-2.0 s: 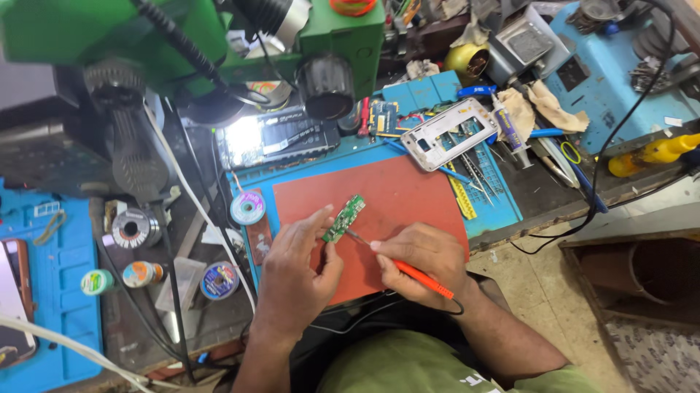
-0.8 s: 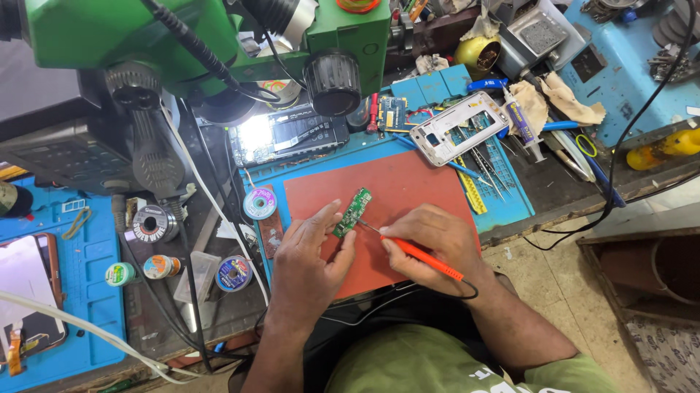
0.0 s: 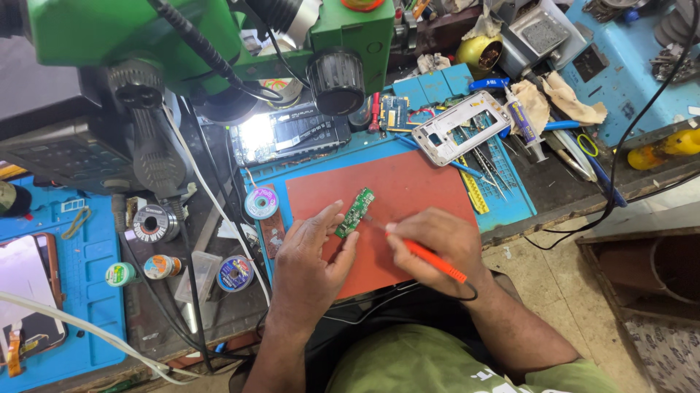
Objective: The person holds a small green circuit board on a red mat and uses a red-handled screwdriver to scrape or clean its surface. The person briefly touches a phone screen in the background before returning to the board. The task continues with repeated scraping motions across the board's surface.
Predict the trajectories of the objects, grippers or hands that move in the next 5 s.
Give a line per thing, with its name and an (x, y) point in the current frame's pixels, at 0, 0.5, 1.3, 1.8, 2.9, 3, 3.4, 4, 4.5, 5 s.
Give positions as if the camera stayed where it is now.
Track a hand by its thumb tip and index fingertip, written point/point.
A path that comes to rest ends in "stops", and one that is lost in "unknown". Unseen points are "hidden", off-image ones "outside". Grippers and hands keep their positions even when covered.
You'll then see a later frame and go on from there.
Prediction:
small green circuit board: (354, 213) (351, 204) (331, 197) (306, 188) (269, 168) (269, 169) (275, 172) (274, 172) (251, 162) (246, 159)
red-handled screwdriver-like tool with black cord: (422, 252) (405, 247) (384, 229) (353, 217) (306, 193) (302, 198) (312, 200) (312, 195) (282, 182) (273, 183)
left hand: (355, 239)/(339, 203) (351, 228)/(336, 194) (331, 221)/(318, 190) (307, 209)/(292, 180) (262, 187)/(254, 159) (265, 190)/(256, 161) (268, 191)/(260, 164) (268, 190)/(260, 164) (244, 179)/(238, 156) (242, 176)/(236, 154)
right hand: (391, 246)/(391, 233) (384, 236)/(384, 226) (365, 224)/(365, 215) (335, 216)/(332, 205) (290, 190)/(287, 181) (292, 193)/(289, 185) (295, 194)/(293, 186) (296, 191)/(293, 184) (268, 181)/(265, 172) (263, 179)/(260, 172)

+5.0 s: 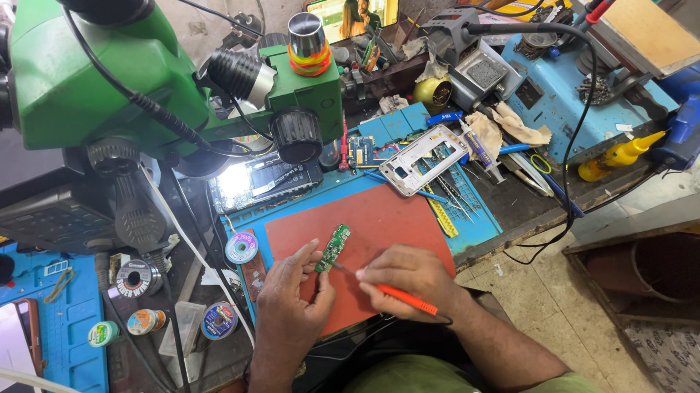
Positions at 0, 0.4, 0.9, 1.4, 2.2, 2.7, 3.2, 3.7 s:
small green circuit board: (332, 249) (322, 244) (306, 237) (294, 231) (267, 219) (252, 212) (239, 208) (226, 203)
red-handled screwdriver-like tool with black cord: (392, 291) (382, 279) (362, 275) (349, 266) (323, 246) (302, 240) (287, 237) (271, 231)
left hand: (327, 277)/(316, 242) (315, 271)/(304, 237) (302, 263)/(292, 231) (288, 256)/(279, 224) (267, 244)/(258, 215) (255, 237)/(246, 210) (242, 232)/(234, 206) (231, 225)/(224, 200)
right hand: (371, 284)/(367, 273) (358, 276)/(354, 263) (342, 269)/(336, 258) (328, 256)/(323, 247) (303, 245)/(298, 235) (288, 240)/(282, 230) (273, 235)/(268, 226) (260, 228)/(254, 219)

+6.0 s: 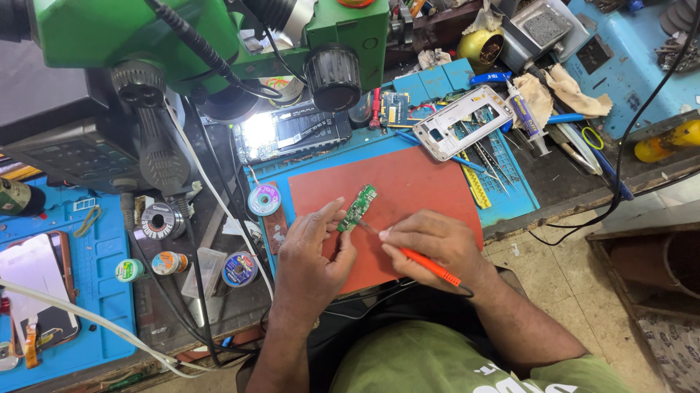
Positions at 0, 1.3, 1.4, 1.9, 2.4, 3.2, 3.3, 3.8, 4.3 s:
small green circuit board: (358, 209) (270, 192) stops
red-handled screwdriver-like tool with black cord: (416, 258) (290, 218) (274, 223) (270, 228) (268, 221) (264, 232) (266, 232) (267, 223) (272, 212)
left hand: (346, 240)/(341, 200) (291, 249)/(286, 229) (285, 248)/(282, 236) (271, 244)/(261, 242) (269, 241)/(259, 235) (260, 246)/(250, 238) (261, 246)/(251, 237) (270, 243)/(254, 238) (276, 231)/(266, 226)
right hand: (393, 250)/(389, 235) (286, 222)/(287, 211) (274, 225)/(268, 212) (341, 42)/(328, 21) (336, 14)/outside outside outside outside (312, 203)/(303, 183)

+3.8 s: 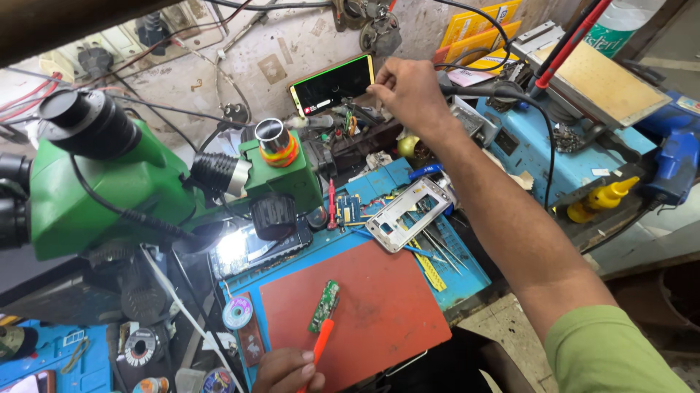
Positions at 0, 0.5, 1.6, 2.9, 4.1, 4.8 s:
red-handled screwdriver-like tool with black cord: (320, 343) (335, 337) (321, 353) (333, 356) (331, 359) (417, 298)
left hand: (328, 369)/(310, 368) (344, 362)/(333, 359) (336, 372)/(320, 369) (342, 382)/(338, 375) outside outside
right hand: (349, 78)/(363, 73) (381, 316)/(362, 291) (338, 88)/(357, 77) (344, 92)/(364, 79) (411, 100)/(421, 93) (396, 294)/(389, 282)

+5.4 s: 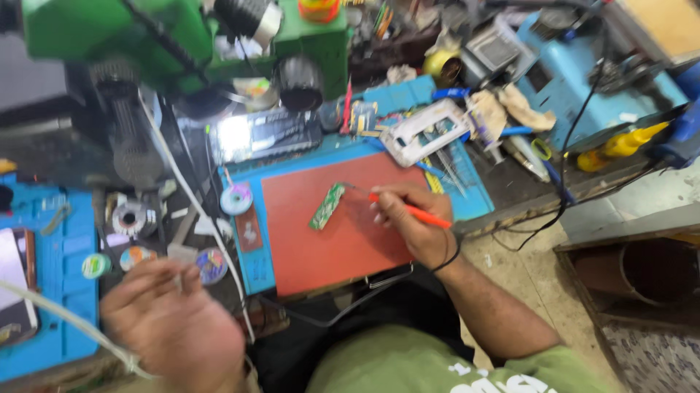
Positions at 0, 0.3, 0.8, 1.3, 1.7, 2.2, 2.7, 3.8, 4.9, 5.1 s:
small green circuit board: (327, 206) (327, 206) (328, 210) (330, 213) (335, 216) (339, 218) (341, 220) stops
red-handled screwdriver-like tool with black cord: (405, 209) (396, 226) (399, 242) (404, 247) stops
left hand: (184, 290)/(150, 283) (337, 245)/(307, 201) (334, 238)/(313, 205) (336, 243)/(315, 212) (338, 246)/(319, 217) (341, 248)/(325, 221) stops
right hand: (387, 196)/(374, 189) (375, 217)/(368, 205) (370, 237)/(368, 223) (376, 241)/(372, 228) (377, 243)/(374, 229) stops

